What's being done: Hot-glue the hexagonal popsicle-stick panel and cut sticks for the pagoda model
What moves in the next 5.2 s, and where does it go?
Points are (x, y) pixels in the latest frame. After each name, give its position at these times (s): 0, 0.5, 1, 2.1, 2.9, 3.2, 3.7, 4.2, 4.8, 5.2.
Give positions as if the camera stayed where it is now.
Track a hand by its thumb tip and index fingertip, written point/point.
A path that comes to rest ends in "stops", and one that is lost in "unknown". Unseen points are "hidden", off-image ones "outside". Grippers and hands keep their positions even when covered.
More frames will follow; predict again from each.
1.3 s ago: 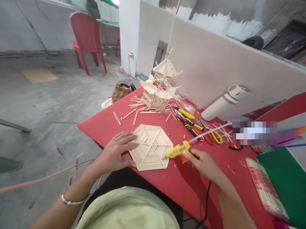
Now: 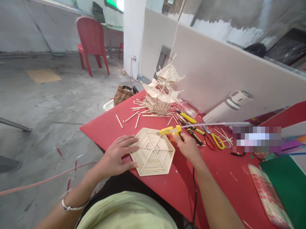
yellow hot glue gun: (171, 131) (164, 130) (162, 131) (160, 130) (160, 128) (156, 131) (152, 140) (152, 140) (152, 140) (154, 141)
left hand: (138, 165)/(140, 150) (139, 153)/(139, 141) (143, 137)/(144, 134) (142, 129)/(143, 131) (133, 127)/(131, 125) (124, 124)/(127, 126) (131, 157)/(132, 144) stops
right hand: (174, 134)/(174, 138) (167, 133)/(169, 139) (164, 134)/(166, 139) (163, 135)/(165, 139) (162, 132)/(163, 135) (159, 137)/(160, 136) (158, 144)/(156, 138) stops

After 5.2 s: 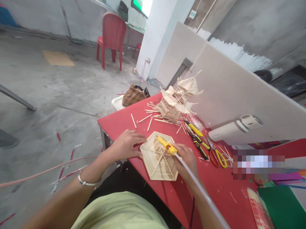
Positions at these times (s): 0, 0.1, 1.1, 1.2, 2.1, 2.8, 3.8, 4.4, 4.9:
yellow hot glue gun: (168, 146) (168, 144) (168, 149) (165, 149) (166, 149) (172, 150) (169, 136) (165, 141) (172, 149)
right hand: (172, 151)/(170, 144) (172, 150)/(171, 143) (172, 155)/(169, 153) (169, 156)/(167, 155) (171, 154)/(170, 156) (177, 155)/(175, 158) (172, 141)/(171, 141) (168, 145)/(166, 145) (177, 154)/(174, 155)

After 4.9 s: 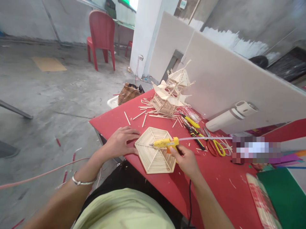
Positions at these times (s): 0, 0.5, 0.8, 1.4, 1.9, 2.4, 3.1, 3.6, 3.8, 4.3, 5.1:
yellow hot glue gun: (167, 143) (173, 139) (163, 142) (159, 145) (178, 150) (181, 151) (180, 146) (181, 143) (180, 144) (180, 143) (182, 150)
right hand: (171, 147)/(170, 149) (175, 145)/(174, 147) (168, 147)/(166, 148) (163, 151)/(162, 150) (183, 157)/(183, 161) (186, 158)/(184, 160) (183, 151)/(183, 156) (184, 148)/(183, 153) (184, 149)/(183, 154) (184, 148)/(182, 152) (186, 155)/(187, 162)

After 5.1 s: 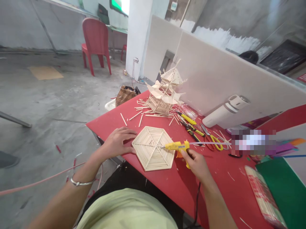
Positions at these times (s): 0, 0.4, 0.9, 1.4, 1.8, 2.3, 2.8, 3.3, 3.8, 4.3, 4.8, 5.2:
yellow hot glue gun: (178, 146) (175, 150) (174, 154) (166, 150) (163, 155) (167, 154) (169, 155) (175, 159) (170, 156) (176, 152) (174, 152) (173, 150)
right hand: (182, 151)/(183, 158) (180, 155)/(180, 161) (178, 158)/(181, 166) (172, 155)/(171, 157) (168, 159)/(167, 160) (173, 159)/(171, 161) (174, 159)/(175, 165) (180, 165)/(181, 169) (177, 163)/(176, 166) (178, 159)/(177, 157) (177, 159)/(176, 156) (176, 156)/(175, 154)

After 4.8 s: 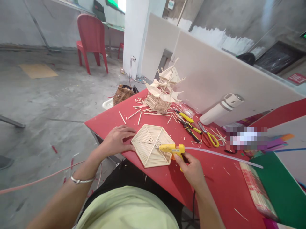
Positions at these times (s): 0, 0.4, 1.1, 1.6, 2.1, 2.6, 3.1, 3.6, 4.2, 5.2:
yellow hot glue gun: (173, 149) (172, 147) (169, 148) (170, 147) (179, 147) (178, 150) (188, 149) (182, 148) (181, 146) (180, 135)
right hand: (176, 155)/(175, 153) (175, 153)/(174, 151) (173, 155)/(172, 153) (173, 153)/(171, 152) (182, 153)/(180, 153) (181, 155)/(180, 159) (190, 153)/(193, 161) (187, 152)/(196, 159) (186, 149)/(196, 156) (183, 138)/(190, 145)

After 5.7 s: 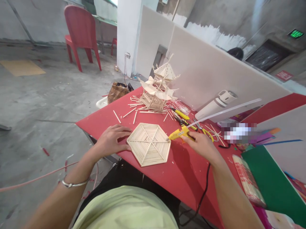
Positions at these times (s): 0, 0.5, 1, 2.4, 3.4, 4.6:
yellow hot glue gun: (179, 133) (176, 133) (171, 123) (167, 129) (168, 128) (165, 127)
left hand: (133, 149)/(134, 136) (133, 149)/(134, 136) (133, 149)/(134, 136) (132, 149)/(134, 136) (132, 149)/(134, 136) (135, 132)/(139, 127)
right hand: (183, 137)/(190, 143) (179, 136)/(187, 142) (173, 127)/(176, 131) (170, 133)/(177, 139) (172, 131)/(179, 138) (170, 126)/(174, 133)

